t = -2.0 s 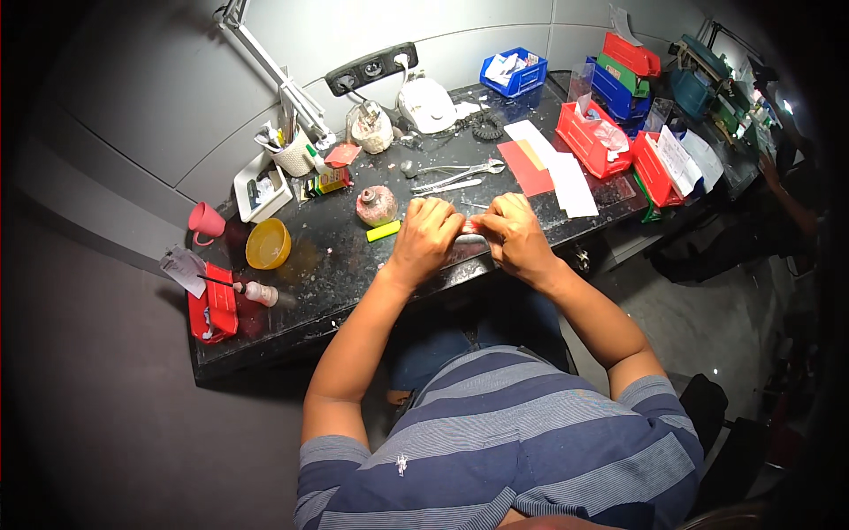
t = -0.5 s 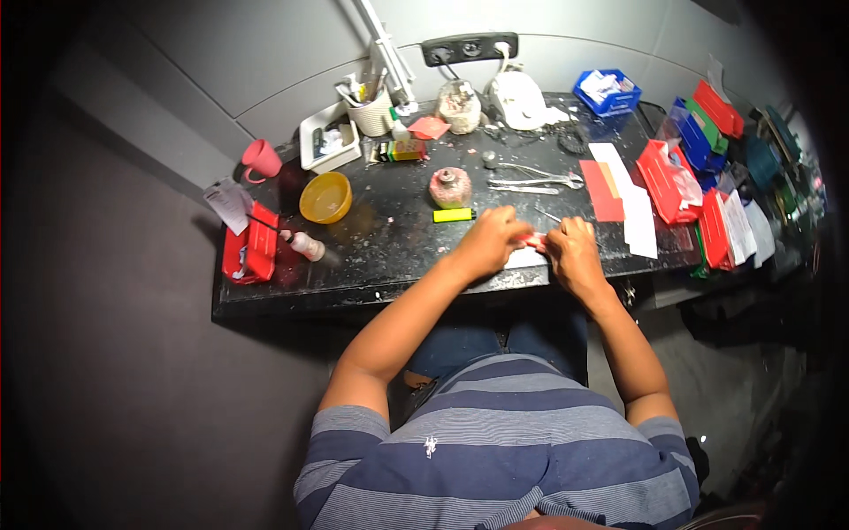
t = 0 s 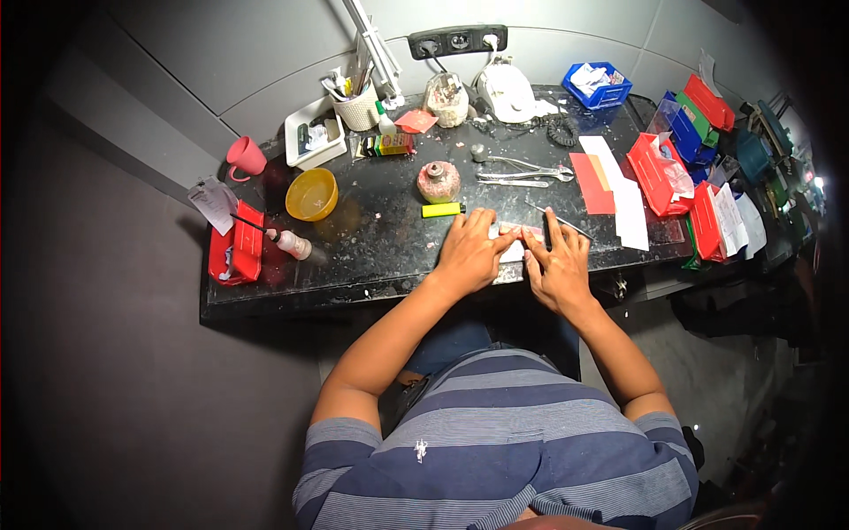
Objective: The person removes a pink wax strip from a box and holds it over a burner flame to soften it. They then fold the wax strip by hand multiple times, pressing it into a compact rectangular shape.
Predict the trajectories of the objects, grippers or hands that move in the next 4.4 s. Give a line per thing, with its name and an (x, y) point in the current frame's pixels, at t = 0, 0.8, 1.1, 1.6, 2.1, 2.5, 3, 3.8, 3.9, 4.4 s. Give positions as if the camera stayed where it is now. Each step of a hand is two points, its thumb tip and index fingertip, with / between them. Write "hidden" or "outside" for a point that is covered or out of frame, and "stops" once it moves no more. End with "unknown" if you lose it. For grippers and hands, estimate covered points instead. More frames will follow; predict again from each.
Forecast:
small pink wax offcut: (415, 121) (413, 122) (417, 130) (425, 146) stops
plaster dental model on articulator: (446, 99) (446, 99) (440, 102) (430, 113) stops
left hand: (506, 249)/(516, 235) (387, 120)/(390, 121) (393, 128)/(395, 128) (391, 146)/(393, 149) (514, 241)/(516, 228) (503, 240)/(507, 233) (504, 248)/(511, 241) (496, 247)/(510, 245) (505, 251)/(512, 245) (507, 245)/(519, 233)
right hand: (530, 256)/(526, 231) (530, 250)/(532, 234) (530, 249)/(530, 235) (529, 249)/(530, 233) (534, 235)/(535, 229) (528, 242)/(531, 236) (527, 250)/(535, 247) (525, 258)/(530, 251) (522, 256)/(529, 247) (532, 247)/(531, 235)

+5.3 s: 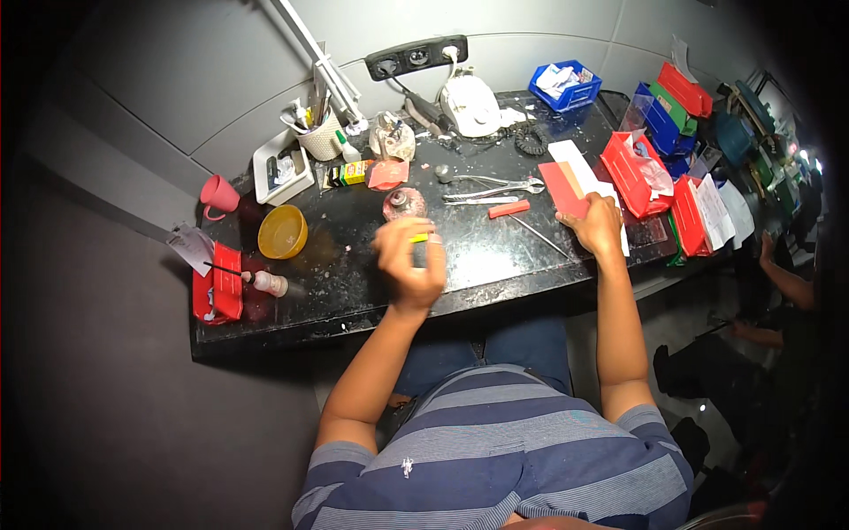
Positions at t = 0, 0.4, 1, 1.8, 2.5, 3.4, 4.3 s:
large pink wax sheet: (564, 189) (563, 186) (500, 205) (423, 201) (408, 195) (401, 196) (397, 207)
left hand: (430, 241)/(427, 224) (399, 229)/(378, 204) (402, 239)/(377, 210) (399, 239)/(369, 212) (402, 240)/(363, 209) (399, 238)/(360, 208) (387, 231)/(346, 210)
right hand: (562, 216)/(591, 206) (568, 208)/(594, 187) (542, 233)/(534, 190) (470, 206)/(460, 178) (452, 200)/(444, 176) (445, 201)/(436, 179) (437, 210)/(433, 189)

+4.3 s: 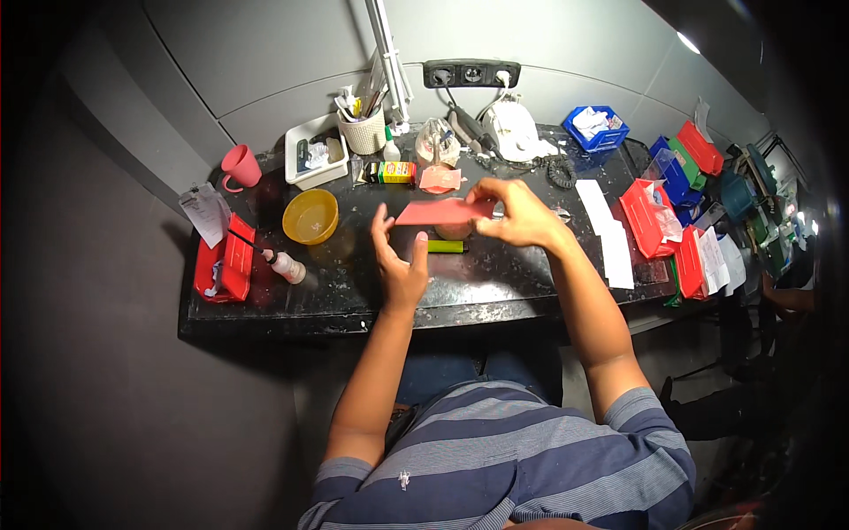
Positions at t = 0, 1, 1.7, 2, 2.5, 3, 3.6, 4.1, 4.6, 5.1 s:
large pink wax sheet: (444, 212) (529, 217) (478, 199) (486, 197) (484, 201) (458, 199) (460, 196) (473, 195) (450, 196) (472, 197)
left hand: (423, 235)/(386, 206) (430, 267)/(421, 239) (429, 263)/(416, 236) stops
right hand: (479, 223)/(475, 202) (552, 232)/(548, 222) (511, 208)/(501, 196) (520, 209)/(510, 197) (517, 210)/(508, 198) (491, 203)/(478, 194) (491, 201)/(478, 190) (506, 200)/(494, 191) (481, 201)/(470, 192) (509, 203)/(499, 194)

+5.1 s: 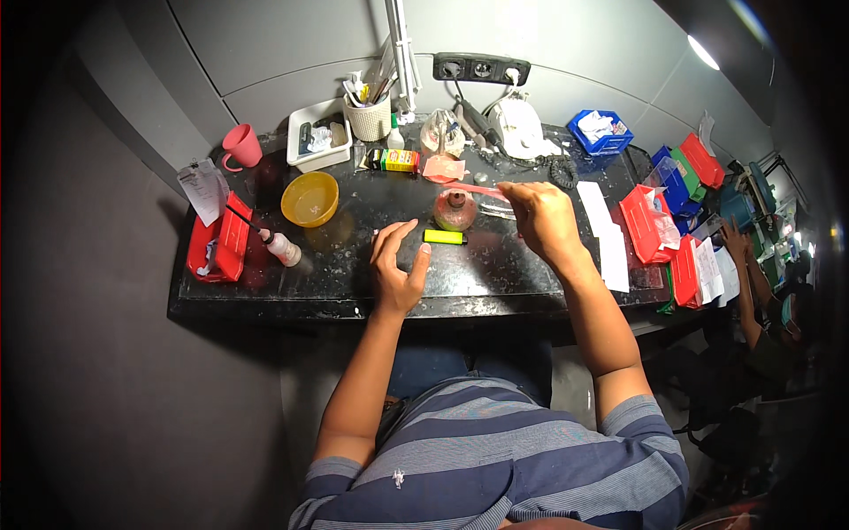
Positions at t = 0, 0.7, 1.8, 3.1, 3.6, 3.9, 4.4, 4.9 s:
large pink wax sheet: (475, 189) (468, 191) (453, 190) (456, 189) (453, 185) (451, 189) (447, 191) (457, 189)
left hand: (425, 248)/(414, 223) (425, 247)/(415, 224) (425, 246)/(415, 224) (417, 196)/(420, 188) (417, 194)/(421, 184) (413, 198)/(418, 187) (406, 203)/(418, 187) (417, 199)/(424, 186)
right hand: (512, 197)/(502, 188) (508, 198)/(494, 189) (496, 198)/(482, 187) (494, 192)/(490, 184) (494, 186)/(490, 180) (494, 193)/(488, 185) (490, 193)/(485, 185) (497, 193)/(492, 186)

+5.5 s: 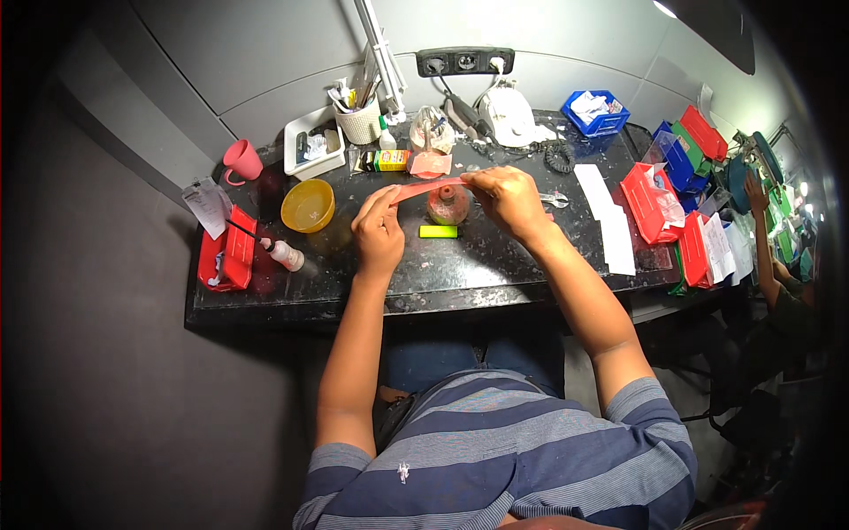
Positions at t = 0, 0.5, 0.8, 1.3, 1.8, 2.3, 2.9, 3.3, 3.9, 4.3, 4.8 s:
large pink wax sheet: (430, 187) (480, 236) (495, 260) (495, 283) (500, 261) (501, 253) (519, 252) (522, 277) (516, 267) (501, 258) (501, 258)
left hand: (388, 206)/(398, 187) (436, 242)/(435, 238) (460, 272)/(457, 265) (462, 265)/(467, 259) (467, 288)/(475, 282) (461, 280)/(473, 277) (473, 277)/(480, 273) (481, 275)/(478, 273) (469, 260)/(470, 258) (408, 214)/(408, 218) (399, 218)/(399, 220)
right hand: (471, 188)/(467, 181) (506, 215)/(504, 200) (502, 253)/(508, 222) (505, 307)/(503, 295) (499, 291)/(500, 285) (502, 285)/(499, 279) (533, 276)/(537, 266) (526, 275)/(529, 277) (528, 268)/(531, 264) (546, 223)/(550, 205) (564, 205)/(564, 196)

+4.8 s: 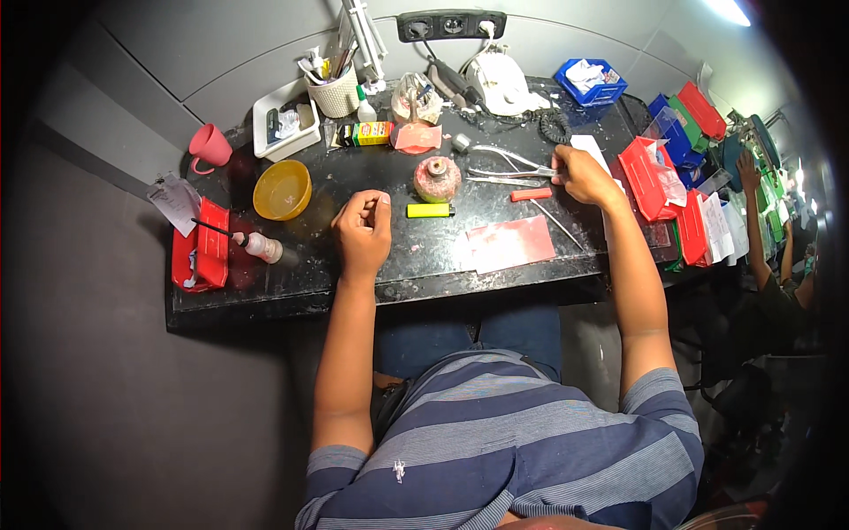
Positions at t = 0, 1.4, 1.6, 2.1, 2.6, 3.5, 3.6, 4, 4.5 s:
metal pliers: (528, 168) (454, 200) (453, 199) (455, 203) stops
left hand: (384, 197)/(383, 199) (438, 224)/(451, 249) (450, 223)/(463, 243) (459, 218)/(478, 240) (468, 218)/(484, 256) (463, 217)/(488, 253) stops
right hand: (559, 178)/(560, 168) (466, 208)/(469, 225) (467, 207)/(462, 217) (466, 204)/(461, 216) (469, 203)/(466, 213) (466, 198)/(449, 207) stops

